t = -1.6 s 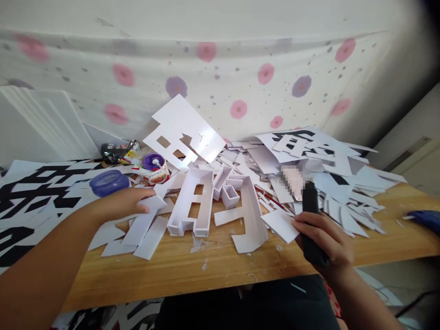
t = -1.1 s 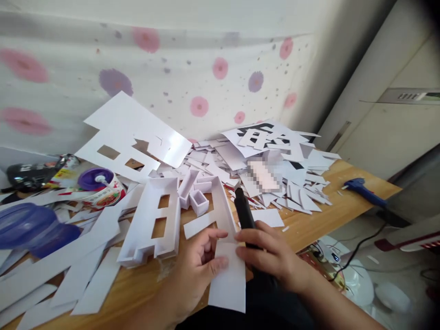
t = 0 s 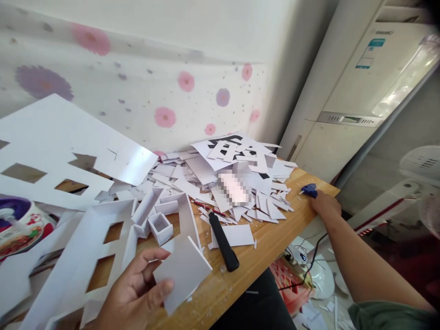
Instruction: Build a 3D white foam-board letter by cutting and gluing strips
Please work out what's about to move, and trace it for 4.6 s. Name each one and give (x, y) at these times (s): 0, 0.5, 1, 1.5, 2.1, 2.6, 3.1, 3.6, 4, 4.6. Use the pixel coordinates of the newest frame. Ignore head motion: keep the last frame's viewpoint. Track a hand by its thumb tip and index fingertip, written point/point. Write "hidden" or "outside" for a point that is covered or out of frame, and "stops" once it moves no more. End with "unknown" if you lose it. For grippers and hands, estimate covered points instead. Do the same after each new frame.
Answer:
small white foam-board piece: hidden (165, 261) (163, 265) (168, 266) (167, 267) (165, 266) (163, 262) (159, 259) (158, 259) (155, 257)
blue hot glue gun: (310, 191) (282, 225) (187, 300) (201, 290) (207, 284) (210, 285) (206, 290) (211, 291) (202, 298) (212, 297)
right hand: (309, 188)/(313, 185) (274, 232)/(268, 217) (214, 305)/(207, 260) (215, 298)/(209, 262) (213, 296)/(209, 279) (214, 297)/(207, 268) (210, 303)/(202, 269) (209, 308)/(208, 299) (207, 312)/(199, 291) (207, 316)/(214, 323)

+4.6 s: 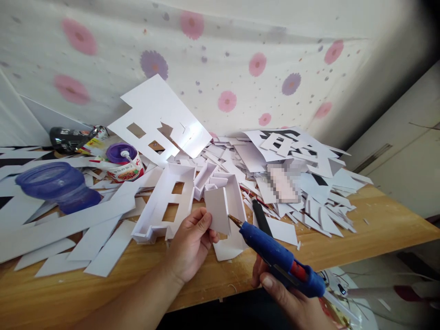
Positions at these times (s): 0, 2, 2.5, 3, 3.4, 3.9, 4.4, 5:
small white foam-board piece: (217, 211) (215, 210) (221, 209) (227, 218) (248, 250) (252, 270) (254, 262) (239, 231)
blue hot glue gun: (282, 258) (283, 277) (371, 242) (379, 210) (389, 218) stops
left hand: (215, 213)/(210, 218) (212, 213)/(208, 217) (226, 216)/(216, 225) (228, 222)/(216, 223) (235, 234)/(229, 243) (239, 249)/(234, 258) (243, 244)/(242, 249) (238, 234)/(233, 237)
right hand: (260, 274)/(260, 284) (264, 298)/(258, 281) (340, 238)/(332, 234) (385, 209)/(393, 207) (284, 211)/(277, 204) (252, 253)/(241, 257) (262, 268)/(247, 269) (238, 264)/(227, 256)

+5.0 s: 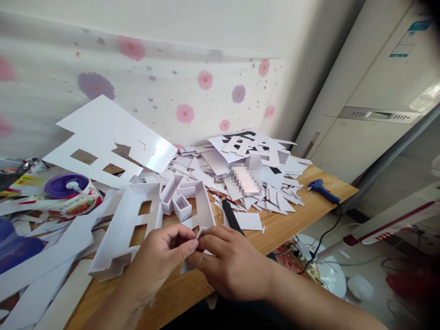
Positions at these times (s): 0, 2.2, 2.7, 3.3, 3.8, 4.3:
small white foam-board piece: (200, 235) (190, 231) (191, 229) (193, 225) stops
blue hot glue gun: (322, 191) (322, 191) (317, 197) (308, 207) (244, 237) (243, 236)
left hand: (199, 238)/(197, 243) (175, 230)/(176, 234) unknown

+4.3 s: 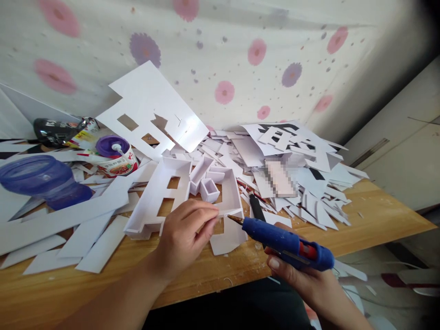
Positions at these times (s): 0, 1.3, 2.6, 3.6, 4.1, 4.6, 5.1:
small white foam-board piece: (229, 212) (228, 211) (228, 212) (225, 218) (223, 218) (220, 219) (225, 210)
blue hot glue gun: (288, 244) (288, 248) (295, 242) (289, 249) (405, 207) (390, 212) (378, 215)
right hand: (265, 259)/(267, 255) (267, 258)/(272, 260) (276, 252)/(281, 256) (276, 268)/(282, 270) (383, 205)/(384, 205) (358, 190)/(348, 190) (207, 247)/(202, 223)

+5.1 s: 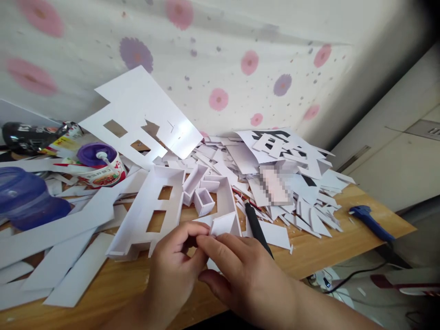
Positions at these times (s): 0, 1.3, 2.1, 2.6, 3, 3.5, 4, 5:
small white foam-board piece: (222, 226) (228, 195) (221, 198) stops
left hand: (207, 236)/(211, 237) (235, 282)/(236, 273) (238, 298)/(234, 281) (231, 279)/(229, 277) (232, 279)/(230, 278) (234, 283)/(230, 280) (234, 281)/(231, 278) (229, 279)/(231, 276)
right hand: (203, 270)/(197, 243) (234, 192)/(231, 192) (228, 194)/(225, 196) (226, 192)/(223, 195) (225, 193)/(222, 196) (225, 194)/(222, 197) (224, 194)/(220, 197) (225, 205)/(217, 199)

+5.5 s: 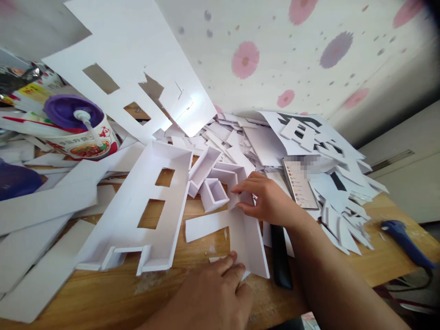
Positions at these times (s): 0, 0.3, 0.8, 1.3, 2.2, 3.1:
left hand: (247, 314)/(246, 291) (242, 299)/(243, 292) (241, 294)/(240, 289) (240, 295)/(239, 290) (242, 295)/(241, 291) (247, 306)/(240, 296)

